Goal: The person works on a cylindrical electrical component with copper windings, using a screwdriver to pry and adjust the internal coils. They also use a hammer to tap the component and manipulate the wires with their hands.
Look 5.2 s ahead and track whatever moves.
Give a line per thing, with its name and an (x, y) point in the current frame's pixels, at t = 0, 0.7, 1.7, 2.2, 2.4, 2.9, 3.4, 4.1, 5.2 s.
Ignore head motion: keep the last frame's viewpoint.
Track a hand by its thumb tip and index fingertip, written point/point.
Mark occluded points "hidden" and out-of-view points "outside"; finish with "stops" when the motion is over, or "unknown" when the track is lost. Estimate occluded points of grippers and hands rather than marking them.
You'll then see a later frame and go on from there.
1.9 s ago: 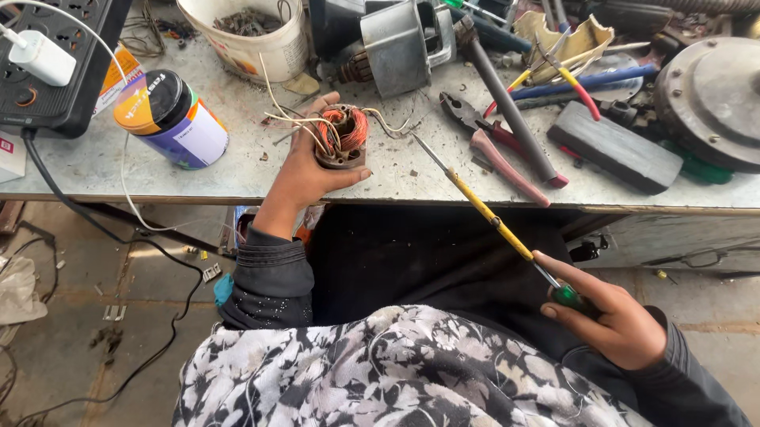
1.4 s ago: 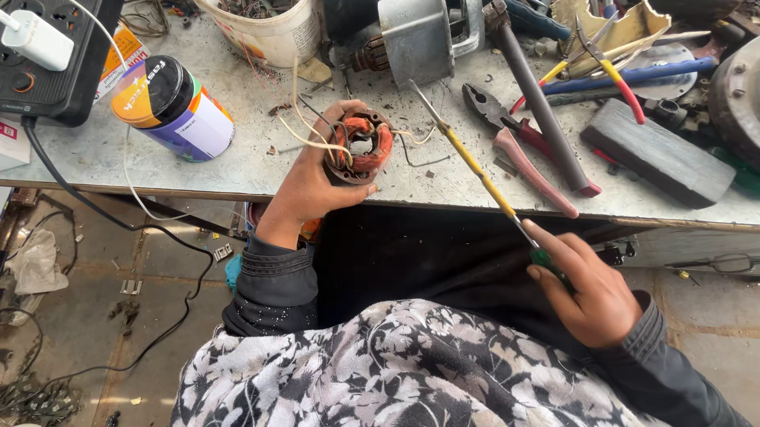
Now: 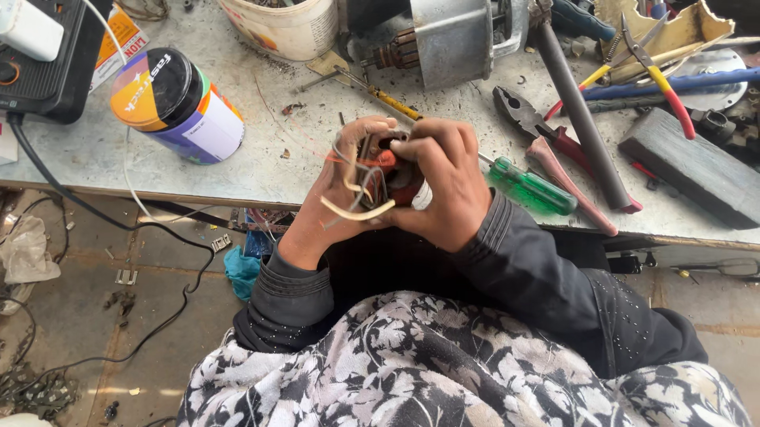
cylindrical motor stator with copper windings: (387, 170) (387, 174) (396, 166) (401, 161) (401, 160) (398, 155) (389, 144) (391, 140) (413, 159)
claw hammer with dark metal handle: (576, 107) (576, 107) (576, 107) (576, 107) (576, 107) (576, 107) (576, 107) (576, 107) (659, 51)
left hand: (405, 206)/(381, 126) (415, 196)/(390, 121) (421, 198)/(394, 123) (423, 192)/(396, 116) (425, 190)/(390, 113) (421, 208)/(383, 102) (417, 195)/(382, 107) (431, 180)/(370, 112) (433, 197)/(404, 117)
right hand: (386, 219)/(399, 145) (411, 185)/(400, 143) (406, 215)/(411, 159) (399, 198)/(429, 162) (399, 199)/(425, 160) (403, 194)/(423, 101) (394, 165)/(407, 95) (462, 199)/(483, 128) (654, 98)/(677, 64)

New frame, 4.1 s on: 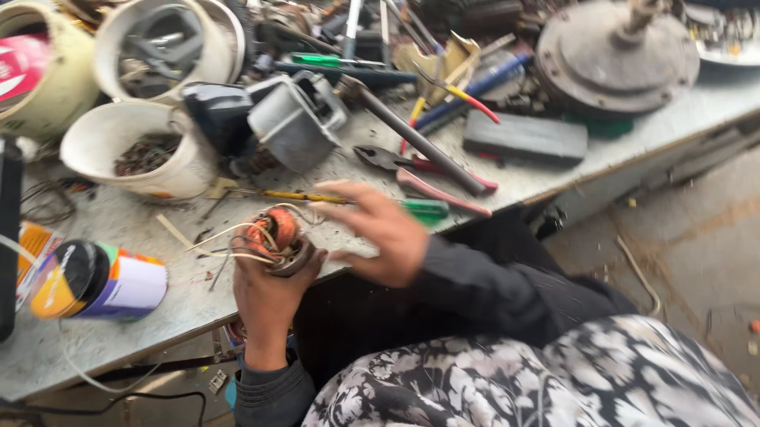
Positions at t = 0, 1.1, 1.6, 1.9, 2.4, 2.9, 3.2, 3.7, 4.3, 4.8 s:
cylindrical motor stator with copper windings: (278, 240) (289, 250) (278, 231) (236, 243) (253, 251) (259, 255) (260, 250) (259, 250) (259, 248) (270, 248)
claw hammer with dark metal handle: (410, 134) (428, 98) (430, 174) (396, 230) (368, 233) (397, 203) (371, 219) (348, 253) (395, 231) (385, 255)
left hand: (325, 254)/(251, 227) (327, 268)/(260, 226) (312, 243)/(251, 222) (263, 263)/(214, 223) (238, 231)/(249, 220) (233, 238)/(254, 224) (233, 237)/(254, 224) (232, 235)/(254, 222) (285, 260)/(205, 232) (293, 275)/(223, 232)
right hand: (339, 261)/(319, 207) (445, 126)/(446, 99) (457, 236)/(449, 191) (440, 281)/(419, 236) (413, 284)/(396, 237) (401, 290)/(374, 239) (416, 275)/(389, 234) (399, 304)/(365, 267) (431, 275)/(411, 225) (428, 295)/(403, 249)

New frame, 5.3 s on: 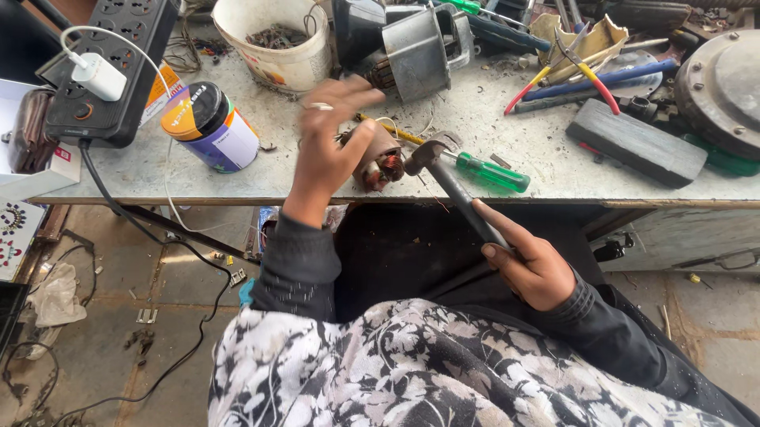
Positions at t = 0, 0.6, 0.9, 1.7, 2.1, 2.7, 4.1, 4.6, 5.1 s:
cylindrical motor stator with copper windings: (376, 157) (372, 152) (370, 150) (368, 150) (360, 147) (354, 147) (355, 145) (362, 144) (357, 147)
claw hammer with dark metal handle: (463, 202) (475, 186) (452, 190) (527, 121) (526, 118) (537, 133) stops
left hand: (372, 120)/(374, 100) (357, 122)/(378, 118) (354, 119)/(372, 114) (348, 116)/(341, 106) (378, 171)/(332, 121) (362, 168)/(324, 120) (373, 176)/(333, 127) (375, 177)/(330, 122) (382, 177)/(333, 127)
right hand: (489, 255)/(479, 207) (502, 243)/(510, 187) (477, 250)/(468, 201) (531, 152)/(514, 120) (527, 140)/(521, 115) (598, 161)/(605, 135) (381, 173)/(372, 117) (385, 165)/(390, 136) (384, 175)/(386, 149)

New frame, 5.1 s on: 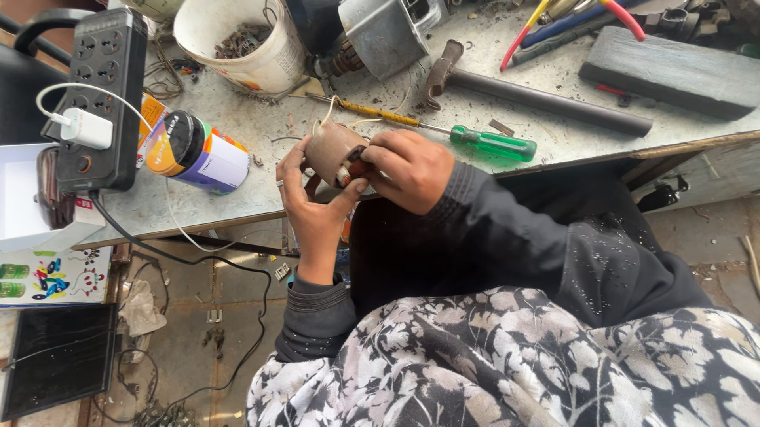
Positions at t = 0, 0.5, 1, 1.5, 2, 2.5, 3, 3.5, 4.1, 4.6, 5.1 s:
cylindrical motor stator with copper windings: (337, 155) (349, 152) (341, 149) (338, 150) (340, 158) (328, 141) (330, 151) (354, 139) (339, 148) (343, 128) (351, 128)
left hand: (371, 181)/(309, 138) (365, 185)/(312, 138) (361, 187)/(305, 140) (364, 175)/(305, 139) (321, 170)/(319, 140) (331, 175)/(310, 119) (334, 137)/(318, 121) (329, 116)/(338, 109) (323, 79)/(326, 101) (322, 171)/(314, 145) (373, 189)/(365, 182)
right hand: (374, 178)/(367, 152) (378, 174)/(371, 120) (375, 175)/(353, 130) (384, 173)/(378, 141) (388, 179)/(376, 146) (380, 160)/(376, 129) (353, 163)/(368, 148) (366, 151)/(377, 149) (361, 190)/(356, 110) (377, 165)/(367, 112) (381, 175)/(358, 136)

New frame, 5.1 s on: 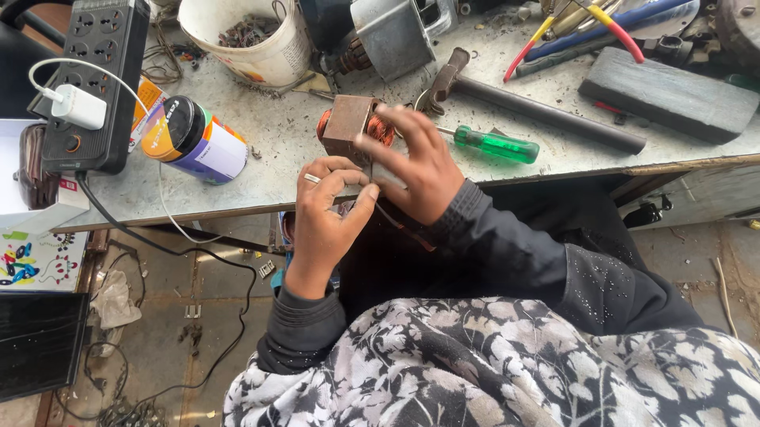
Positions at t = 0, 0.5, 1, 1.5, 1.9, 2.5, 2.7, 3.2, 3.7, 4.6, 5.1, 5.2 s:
cylindrical motor stator with copper windings: (354, 128) (355, 124) (351, 154) (333, 163) (339, 179) (337, 181) (338, 178) (346, 145) (371, 148) (377, 148) (380, 148) (376, 140)
claw hammer with dark metal handle: (537, 113) (537, 113) (537, 113) (537, 113) (537, 113) (527, 103) (522, 106) (568, 86) (509, 192) (562, 154) (485, 164) (459, 160)
left hand: (373, 190)/(365, 182) (376, 164)/(351, 107) (335, 159)/(336, 123) (299, 163)/(322, 133) (296, 174)/(323, 148) (295, 173)/(331, 145) (293, 173)/(327, 137) (376, 168)/(324, 103) (397, 168)/(351, 124) (402, 167)/(361, 125) stops
right hand: (380, 176)/(361, 136) (384, 148)/(380, 136) (408, 121)/(416, 84) (423, 190)/(420, 142) (477, 134)/(463, 114) (594, 134)/(593, 110) (580, 138)/(577, 111) (610, 149)/(607, 135) (548, 262)/(538, 196) (530, 241)/(537, 177) (489, 225)/(495, 162) (481, 218)/(480, 152)

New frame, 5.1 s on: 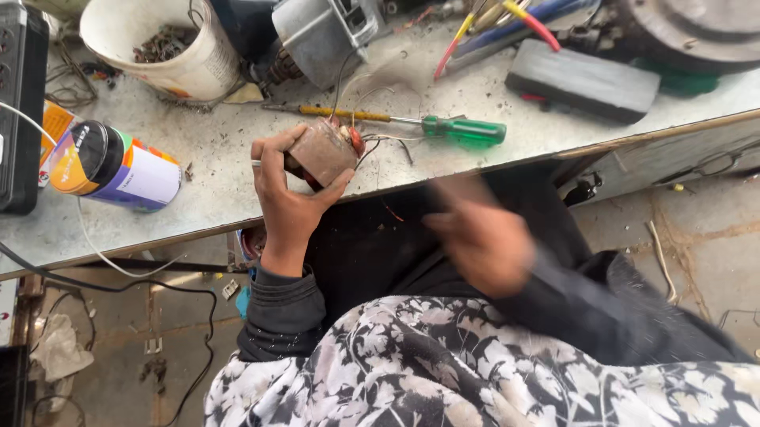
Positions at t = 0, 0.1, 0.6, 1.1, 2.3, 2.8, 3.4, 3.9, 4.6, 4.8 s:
cylindrical motor stator with copper windings: (324, 153) (318, 145) (309, 149) (326, 140) (320, 137) (313, 134) (308, 138) (309, 138) (312, 135) (315, 134)
claw hammer with dark metal handle: (425, 160) (399, 160) (410, 142) (435, 166) (452, 194) (444, 169) (466, 88) (465, 98) stops
left hand: (349, 169)/(298, 135) (349, 167)/(298, 130) (342, 163)/(284, 133) (332, 193)/(303, 114) (269, 93)/(328, 104) (278, 99)/(308, 85) (314, 153)/(287, 104) (328, 175)/(268, 114) (341, 173)/(274, 117) (343, 172)/(275, 117)
right hand: (439, 219)/(436, 158) (429, 213)/(419, 150) (442, 212)/(439, 150) (452, 228)/(449, 154) (478, 236)/(463, 180) (480, 220)/(466, 167) (476, 101)/(461, 74) (538, 124)/(537, 90) (351, 171)/(319, 102) (350, 172)/(328, 100)

